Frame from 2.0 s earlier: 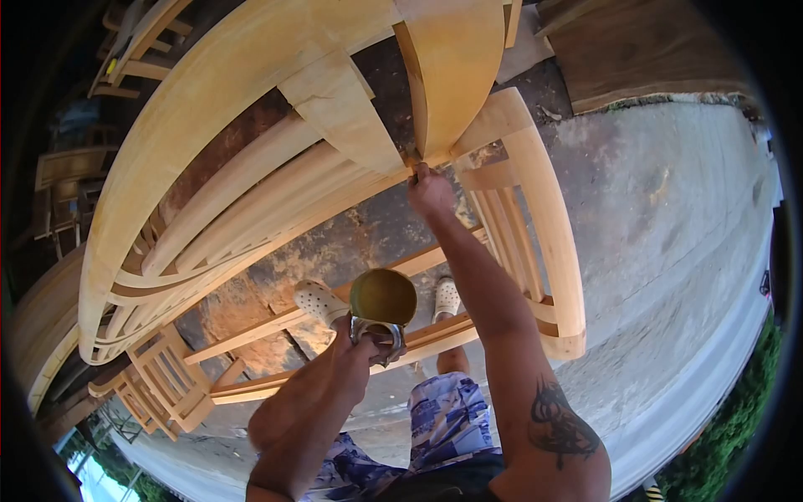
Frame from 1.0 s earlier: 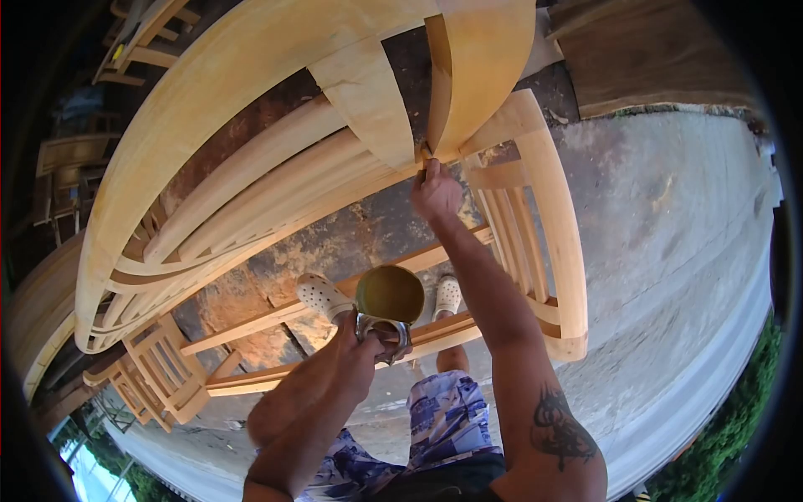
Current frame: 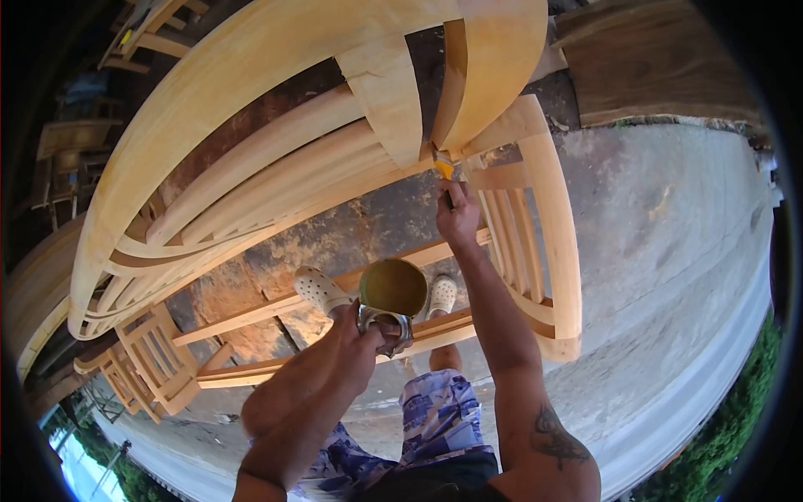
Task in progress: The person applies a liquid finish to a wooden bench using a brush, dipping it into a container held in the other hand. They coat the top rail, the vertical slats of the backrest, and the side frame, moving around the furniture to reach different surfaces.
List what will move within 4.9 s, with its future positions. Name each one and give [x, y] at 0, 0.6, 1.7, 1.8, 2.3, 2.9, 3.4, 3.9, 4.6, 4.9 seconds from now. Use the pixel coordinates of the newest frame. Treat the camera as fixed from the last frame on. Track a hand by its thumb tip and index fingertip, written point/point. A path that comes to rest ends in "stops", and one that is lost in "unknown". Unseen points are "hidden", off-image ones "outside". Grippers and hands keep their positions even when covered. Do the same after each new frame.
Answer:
yellow-handled paintbrush: [445, 171] [462, 290] [485, 274] [491, 271] [519, 267] [418, 152] [418, 141] [422, 145] [410, 97] [394, 93]
cut metal can of wood finish: [391, 300] [387, 288] [401, 278] [401, 277] [402, 275] [408, 274] stops
left hand: [382, 335]/[376, 298] [375, 317]/[364, 281] [385, 305]/[364, 268] [385, 303]/[364, 266] [391, 308]/[371, 268] [398, 308]/[377, 267] [406, 305]/[383, 266] [400, 303]/[376, 267] [407, 311]/[379, 269] [405, 307]/[378, 270]
right hand: [441, 190]/[441, 182] [497, 313]/[492, 295] [521, 275]/[513, 267] [536, 274]/[525, 264] [565, 326]/[551, 300] [425, 204]/[423, 195] [416, 187]/[420, 180] [415, 185]/[415, 180] [418, 155]/[414, 151] [406, 154]/[401, 144]

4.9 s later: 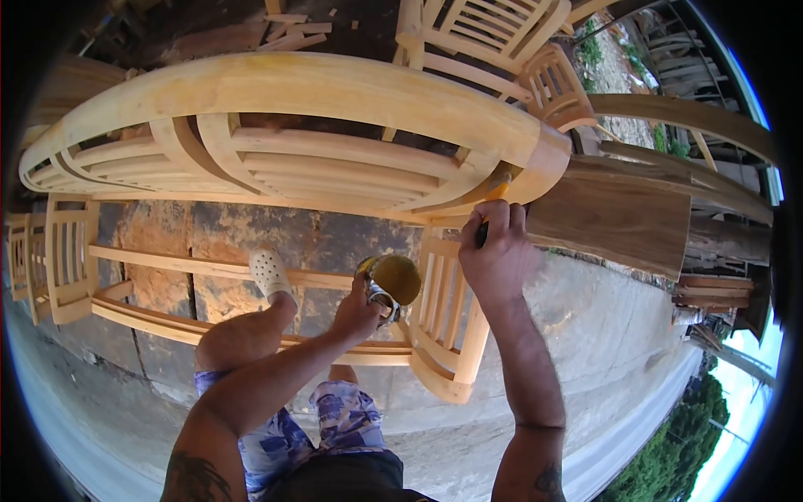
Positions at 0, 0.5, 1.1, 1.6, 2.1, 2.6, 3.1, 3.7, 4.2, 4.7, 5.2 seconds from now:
yellow-handled paintbrush: [497, 192] [496, 213] [474, 204] [467, 207] [446, 211] [459, 222] [497, 248] [539, 249] [450, 259] [420, 271] [422, 234]
cut metal can of wood finish: [391, 286] [389, 287] [384, 286] [384, 288] [385, 290] [382, 293] [386, 291] [386, 293] [382, 296] [376, 295] [368, 296]
left hand: [380, 305]/[366, 272] [377, 309]/[363, 273] [370, 308]/[360, 275] [371, 308]/[363, 275] [372, 308]/[366, 275] [367, 309]/[363, 278] [370, 310]/[364, 277] [373, 312]/[366, 279] [363, 313]/[358, 283] [358, 312]/[357, 282] [354, 312]/[351, 284]
right hand: [482, 216]/[489, 213] [479, 239]/[485, 237] [455, 227]/[461, 223] [443, 231]/[452, 224] [431, 227]/[437, 219] [441, 247]/[444, 240] [490, 277]/[495, 274] [543, 289]/[544, 276] [457, 274]/[457, 269] [422, 292]/[416, 280] [419, 243]/[414, 244]

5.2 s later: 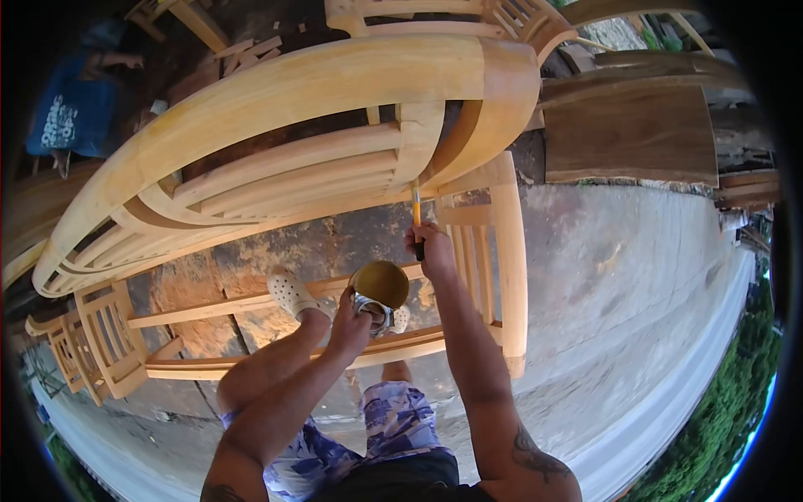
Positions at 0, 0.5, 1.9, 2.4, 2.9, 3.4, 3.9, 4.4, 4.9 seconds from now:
yellow-handled paintbrush: [417, 212] [418, 195] [417, 210] [414, 207] [415, 207] [412, 210] [407, 199] stops
left hand: [366, 316]/[358, 287] [361, 319]/[355, 291] [362, 318]/[354, 290] [356, 331]/[348, 295] [352, 321]/[344, 289] [354, 322]/[345, 288] [358, 324]/[351, 291] stops
right hand: [417, 222]/[412, 225] [414, 203]/[410, 204] [413, 225]/[410, 223] [411, 215]/[407, 214] [410, 218]/[406, 216] [408, 216]/[404, 214] [405, 205]/[400, 207] stops

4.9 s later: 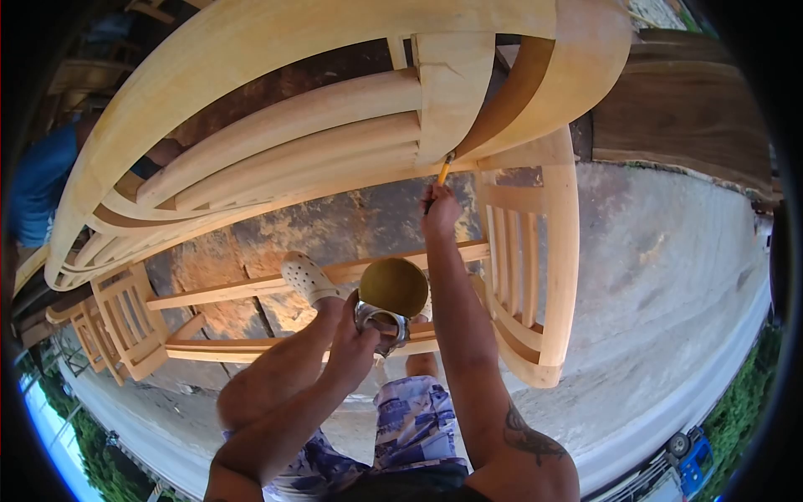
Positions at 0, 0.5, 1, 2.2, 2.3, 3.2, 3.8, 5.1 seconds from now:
yellow-handled paintbrush: [443, 174] [441, 171] [442, 169] [444, 177] [442, 181] [478, 246] [501, 327] [434, 291]
cut metal can of wood finish: [390, 300] [388, 302] [389, 301] [388, 304] [387, 305] [389, 298] [395, 278] [374, 286]
left hand: [375, 331]/[367, 290] [374, 333]/[366, 291] [375, 332]/[367, 291] [375, 337]/[368, 295] [373, 340]/[368, 297] [379, 330]/[368, 287] [383, 313]/[356, 268] [368, 324]/[344, 277]
right hand: [439, 183]/[433, 183] [436, 179]/[432, 180] [438, 177]/[434, 177] [442, 185]/[437, 188] [439, 185]/[434, 189] [478, 270]/[484, 251] [550, 375]/[555, 332] [466, 299]/[467, 280]

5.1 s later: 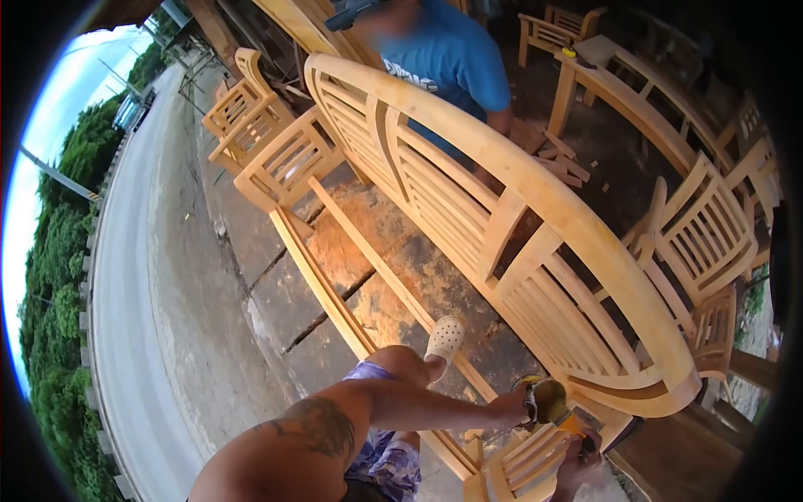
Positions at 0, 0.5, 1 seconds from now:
yellow-handled paintbrush: [571, 425] [575, 434] [569, 446]
right hand: [579, 437]/[584, 431] [577, 452]/[582, 442] [574, 472]/[573, 460]

